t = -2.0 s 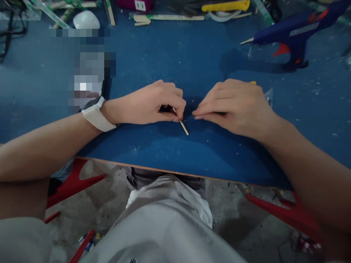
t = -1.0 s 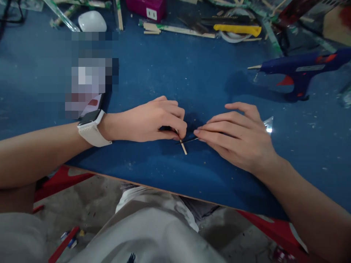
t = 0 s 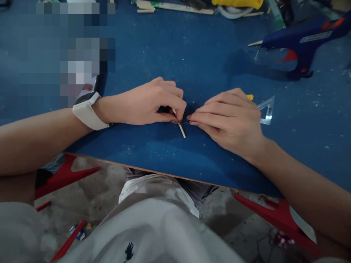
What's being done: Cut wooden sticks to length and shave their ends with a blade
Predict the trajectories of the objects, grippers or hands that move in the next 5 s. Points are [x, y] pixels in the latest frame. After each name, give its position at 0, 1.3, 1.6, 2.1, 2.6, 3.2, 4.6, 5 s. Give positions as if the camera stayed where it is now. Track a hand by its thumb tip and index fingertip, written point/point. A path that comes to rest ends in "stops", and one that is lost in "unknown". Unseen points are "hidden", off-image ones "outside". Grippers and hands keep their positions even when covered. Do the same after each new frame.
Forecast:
yellow utility knife: [216, 110] [225, 105] [222, 107] [220, 107] [220, 108] [217, 111] stops
right hand: [191, 116]/[185, 119] [200, 114]/[192, 118] [196, 116]/[189, 120] [195, 117]/[190, 119] [195, 116]/[191, 119] [193, 117]/[187, 124] stops

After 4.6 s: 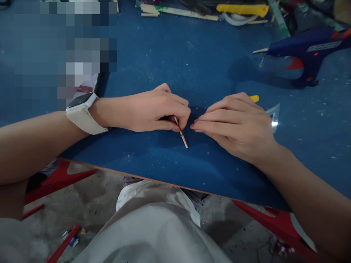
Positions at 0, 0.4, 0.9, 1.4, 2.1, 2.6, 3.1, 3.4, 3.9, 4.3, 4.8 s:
yellow utility knife: [220, 115] [221, 118] [227, 116] [228, 115] [228, 115] [221, 118] [218, 118] [217, 118] [215, 119] stops
right hand: [195, 124]/[188, 129] [195, 125]/[189, 132] [201, 123]/[192, 129] [201, 125]/[193, 130] [201, 124]/[193, 128] [195, 124]/[190, 130] [194, 127]/[183, 131] [191, 127]/[185, 129] stops

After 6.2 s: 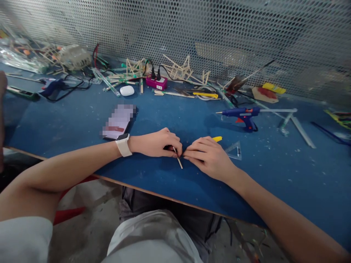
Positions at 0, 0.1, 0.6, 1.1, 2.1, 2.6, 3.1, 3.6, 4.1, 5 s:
left hand: [178, 157]/[176, 160] [177, 157]/[176, 160] [178, 157]/[174, 159] [178, 157]/[176, 160] [179, 157]/[175, 160] [178, 157]/[177, 162] [177, 157]/[172, 159] [178, 157]/[171, 162] [181, 158]/[172, 162] [185, 161]/[173, 162]
right hand: [184, 155]/[180, 157] [184, 154]/[180, 157] [184, 154]/[179, 157] [183, 156]/[180, 156] [188, 222]/[183, 240] [194, 153]/[185, 156] [187, 155]/[179, 159] [189, 152]/[185, 155] [188, 155]/[183, 157] [190, 155]/[185, 157]

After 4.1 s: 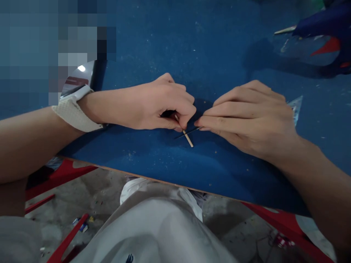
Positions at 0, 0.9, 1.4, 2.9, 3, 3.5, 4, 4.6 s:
short wooden stick: [184, 131] [189, 131] [190, 131] [191, 133] [191, 133] [192, 135] [192, 135] [191, 131]
yellow utility knife: [228, 115] [231, 110] [240, 106] [234, 111] [234, 111] [240, 108] stops
left hand: [188, 127]/[173, 133] [194, 132]/[175, 133] [194, 129]/[181, 135] [192, 131]/[181, 139] [194, 131]/[182, 139] [194, 130]/[183, 137] [195, 128]/[184, 136] [190, 127]/[183, 131]
right hand: [200, 121]/[191, 124] [202, 122]/[194, 125] [208, 119]/[201, 122] [200, 124]/[193, 129] [203, 121]/[196, 128] [208, 121]/[205, 124] [207, 122]/[201, 128] [207, 122]/[205, 124]

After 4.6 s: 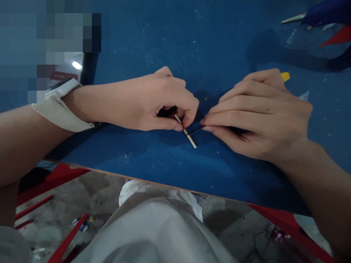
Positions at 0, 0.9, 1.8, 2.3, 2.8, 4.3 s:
yellow utility knife: [237, 107] [239, 105] [236, 106] [236, 106] [236, 106] [251, 113]
left hand: [184, 127]/[177, 132] [190, 129]/[174, 135] [188, 127]/[177, 134] [188, 130]/[178, 134] [189, 126]/[179, 134] [193, 126]/[182, 132]

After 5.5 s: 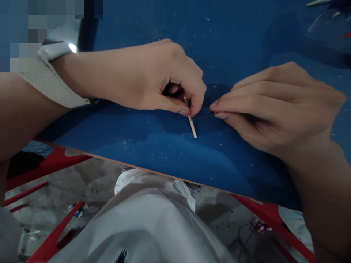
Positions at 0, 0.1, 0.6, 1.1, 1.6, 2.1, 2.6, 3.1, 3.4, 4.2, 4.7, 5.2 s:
yellow utility knife: [258, 102] [260, 102] [249, 99] [253, 102] [252, 103] [253, 101] [263, 98] [260, 100] [261, 101] [259, 98] [249, 104] [254, 101]
left hand: [197, 112]/[187, 121] [198, 112]/[187, 121] [204, 109]/[185, 122] [208, 111]/[185, 114] [227, 110]/[183, 112] [209, 109]/[193, 112] [219, 102]/[186, 112] [205, 104]/[185, 115] [200, 100]/[185, 116] [199, 102]/[185, 114] [203, 102]/[181, 115] [216, 88]/[182, 113]
right hand: [217, 108]/[210, 107] [218, 109]/[210, 108] [213, 109]/[201, 112] [212, 115]/[203, 110] [213, 113]/[201, 112] [215, 109]/[202, 110] [223, 112]/[208, 113] [219, 113]/[206, 114] [221, 112]/[208, 113] [220, 110]/[206, 113] [204, 109]/[198, 116] [208, 113]/[198, 114]

